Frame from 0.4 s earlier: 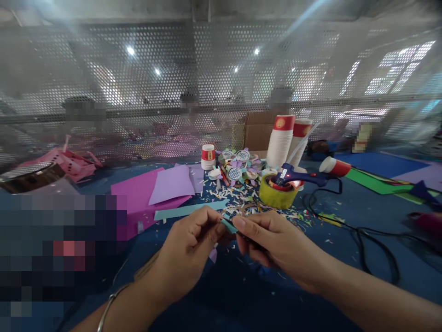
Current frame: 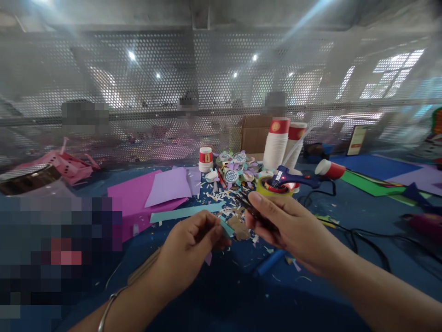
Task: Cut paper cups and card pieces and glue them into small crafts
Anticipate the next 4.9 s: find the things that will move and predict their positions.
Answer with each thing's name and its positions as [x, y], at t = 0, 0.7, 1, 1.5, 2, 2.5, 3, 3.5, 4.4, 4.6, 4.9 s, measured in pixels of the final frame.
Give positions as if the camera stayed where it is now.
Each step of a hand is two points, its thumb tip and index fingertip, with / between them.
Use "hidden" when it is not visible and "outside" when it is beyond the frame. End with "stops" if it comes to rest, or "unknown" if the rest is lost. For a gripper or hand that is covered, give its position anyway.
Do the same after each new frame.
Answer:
small teal card pieces: [226, 226] [232, 237] [229, 233] [231, 234] [229, 237] [228, 242] [227, 242] [226, 235] stops
left hand: [223, 225]/[224, 232] [226, 237]/[229, 241] [226, 235]/[230, 234] [225, 237]/[231, 237] [220, 238]/[229, 238] [216, 246]/[228, 251] [212, 241]/[226, 244] [227, 240]/[226, 238] [226, 230]/[209, 212] [228, 235]/[212, 215] [227, 231]/[215, 225]
right hand: [249, 192]/[250, 228] [232, 228]/[244, 233] [232, 241]/[240, 243] [233, 243]/[236, 238] [233, 246]/[237, 240] [231, 242]/[240, 242] [232, 250]/[233, 237] [231, 242]/[233, 241] [242, 248]/[236, 248] [237, 246]/[233, 248] [234, 239]/[237, 242]

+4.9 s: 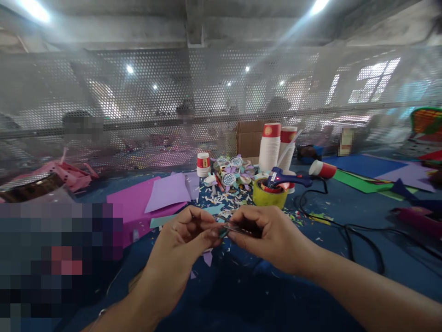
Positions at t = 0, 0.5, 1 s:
left hand: [225, 227]/[214, 223] [226, 226]/[214, 218] [223, 230]/[206, 208]

